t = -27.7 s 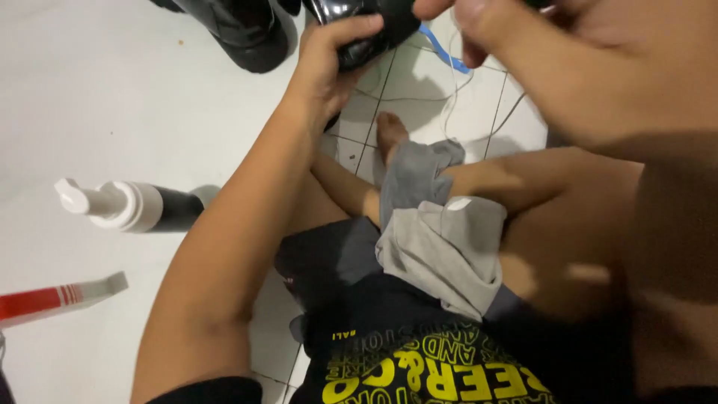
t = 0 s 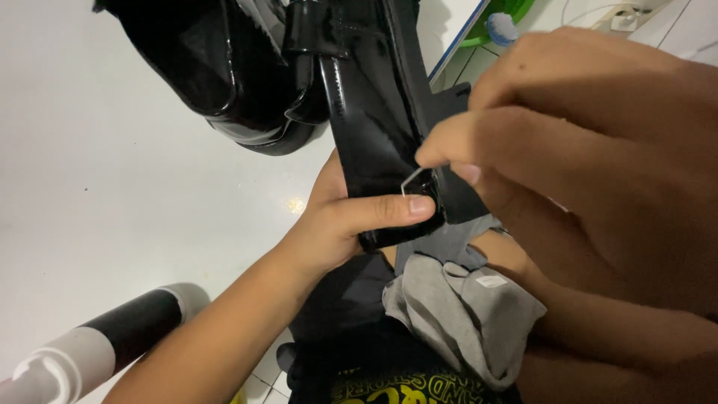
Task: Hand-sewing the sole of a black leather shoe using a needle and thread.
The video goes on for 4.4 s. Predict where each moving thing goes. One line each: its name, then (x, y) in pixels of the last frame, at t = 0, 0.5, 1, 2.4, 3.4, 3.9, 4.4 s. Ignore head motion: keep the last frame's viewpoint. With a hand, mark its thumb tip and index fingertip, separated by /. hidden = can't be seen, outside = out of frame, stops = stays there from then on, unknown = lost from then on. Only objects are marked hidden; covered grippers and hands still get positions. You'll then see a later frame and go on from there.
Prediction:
glossy black leather shoe: (381, 101) (379, 118) (404, 129) (405, 121) stops
sewing needle with thread: hidden hidden (515, 219) (457, 243) stops
left hand: (414, 210)/(410, 155) (419, 222)/(418, 155) (433, 232)/(429, 166) (434, 233)/(440, 189) stops

